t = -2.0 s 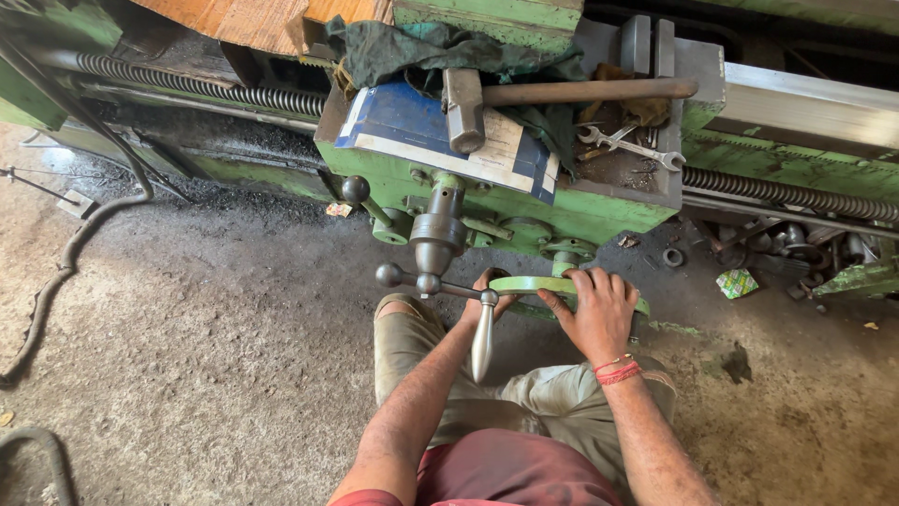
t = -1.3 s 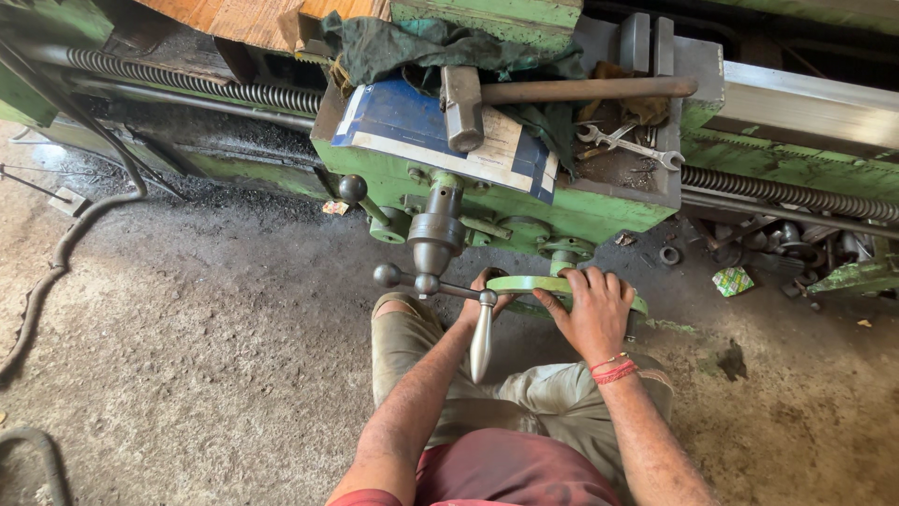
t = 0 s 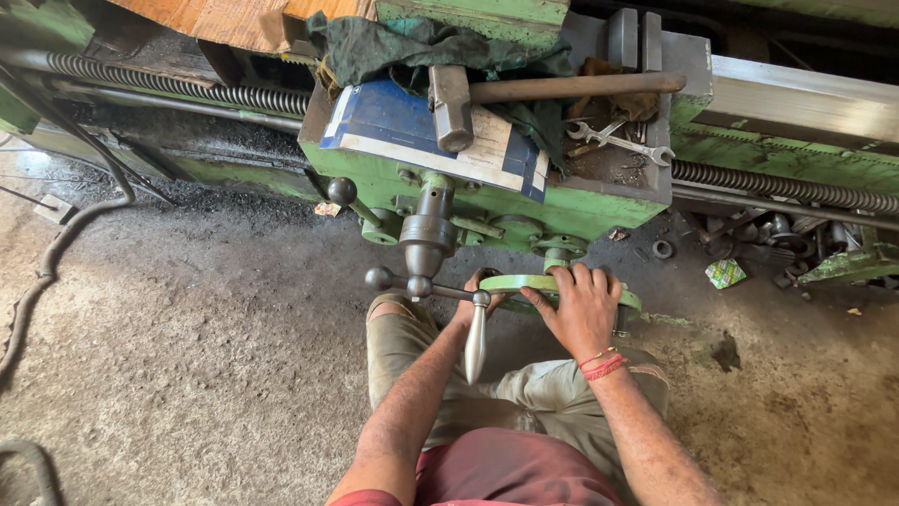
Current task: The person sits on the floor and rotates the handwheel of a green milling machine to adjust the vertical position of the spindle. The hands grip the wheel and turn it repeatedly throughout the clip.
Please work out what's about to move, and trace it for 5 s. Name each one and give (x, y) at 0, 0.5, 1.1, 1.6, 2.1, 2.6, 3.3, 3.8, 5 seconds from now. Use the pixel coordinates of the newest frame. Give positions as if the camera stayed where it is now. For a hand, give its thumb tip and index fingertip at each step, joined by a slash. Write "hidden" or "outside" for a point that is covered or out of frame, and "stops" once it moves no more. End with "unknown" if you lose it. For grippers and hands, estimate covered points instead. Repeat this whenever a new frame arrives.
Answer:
left hand: (511, 294)/(497, 276) (510, 295)/(498, 277) (508, 296)/(498, 278) (507, 297)/(499, 278) (507, 296)/(490, 273) (528, 298)/(524, 272) (528, 293)/(519, 277) (526, 289)/(517, 277) (523, 287)/(512, 276)

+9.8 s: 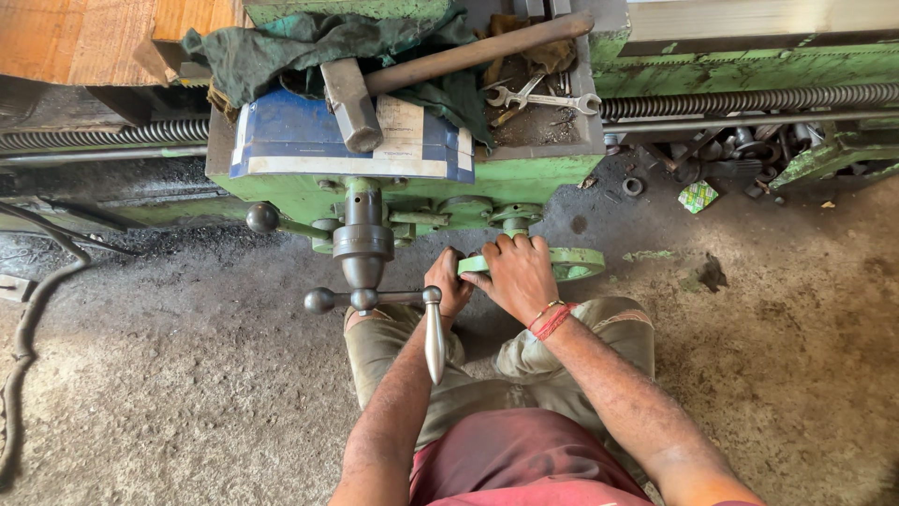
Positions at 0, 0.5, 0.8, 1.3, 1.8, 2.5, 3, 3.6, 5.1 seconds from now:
left hand: (472, 264)/(460, 262) (468, 267)/(457, 263) (467, 267)/(455, 262) (466, 268)/(456, 264) (466, 271)/(452, 261) (466, 275)/(453, 258) (491, 265)/(477, 251) (491, 270)/(482, 258) (486, 261)/(475, 258)
right hand: (464, 277)/(493, 257) (461, 277)/(488, 259) (454, 278)/(483, 262) (459, 279)/(481, 262) (454, 280)/(466, 256) (495, 270)/(533, 243) (488, 269)/(521, 235) (490, 279)/(515, 251) (484, 277)/(505, 248)

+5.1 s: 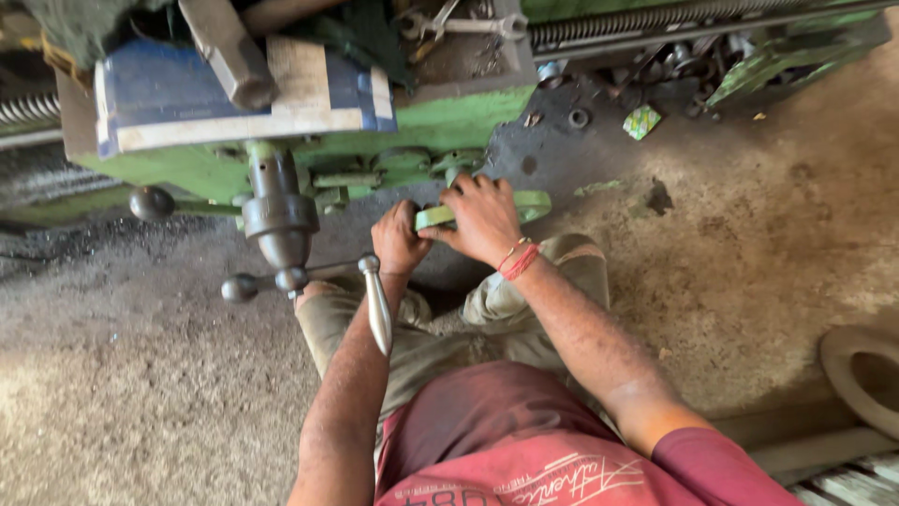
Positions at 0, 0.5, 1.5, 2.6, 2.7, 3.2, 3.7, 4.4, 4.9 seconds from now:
right hand: (425, 236)/(444, 201) (418, 238)/(440, 204) (415, 243)/(438, 210) (413, 244)/(433, 214) (413, 244)/(433, 215) (411, 245)/(434, 215) stops

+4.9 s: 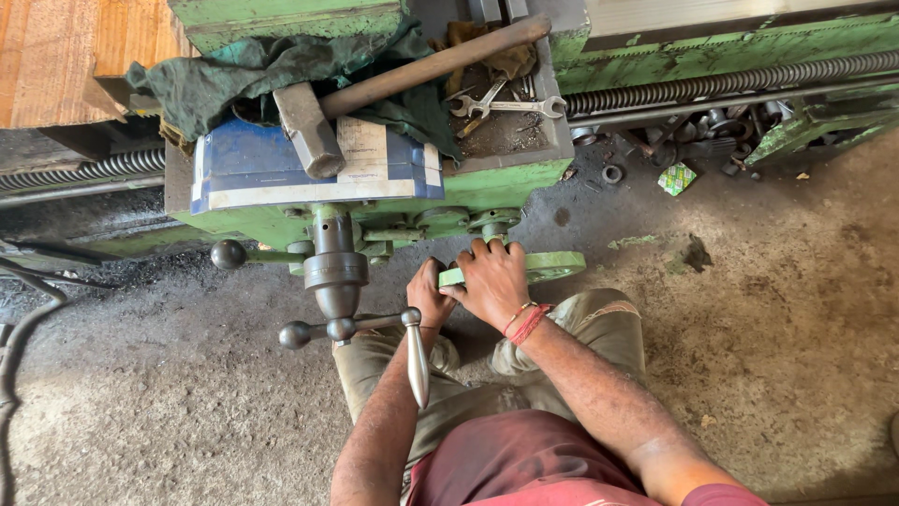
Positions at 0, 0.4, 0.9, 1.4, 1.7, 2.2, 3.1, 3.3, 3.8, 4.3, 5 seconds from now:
left hand: (455, 276)/(441, 273) (455, 275)/(440, 274) (454, 276)/(440, 273) (455, 271)/(439, 276) (457, 270)/(442, 277) (457, 299)/(446, 265) (482, 285)/(462, 260) stops
right hand: (443, 293)/(466, 268) (442, 292)/(464, 269) (442, 293)/(464, 269) (480, 290)/(501, 249) (501, 280)/(536, 270) (492, 277)/(529, 267) (487, 282)/(523, 267) (485, 281)/(524, 266) (482, 282)/(516, 261) (481, 283)/(516, 261) (477, 283)/(514, 267)

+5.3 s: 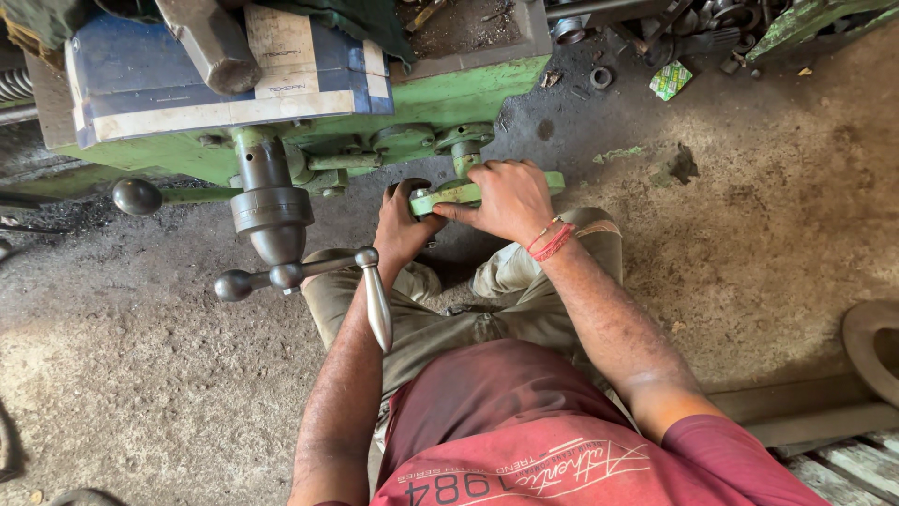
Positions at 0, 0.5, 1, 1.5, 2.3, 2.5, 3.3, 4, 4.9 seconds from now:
right hand: (436, 212)/(477, 188) (434, 212)/(475, 188) (431, 214)/(467, 184) (430, 215)/(470, 191) (429, 216)/(468, 190) (427, 216)/(466, 188) (425, 216)/(464, 193) (419, 221)/(458, 197) (415, 222)/(456, 198)

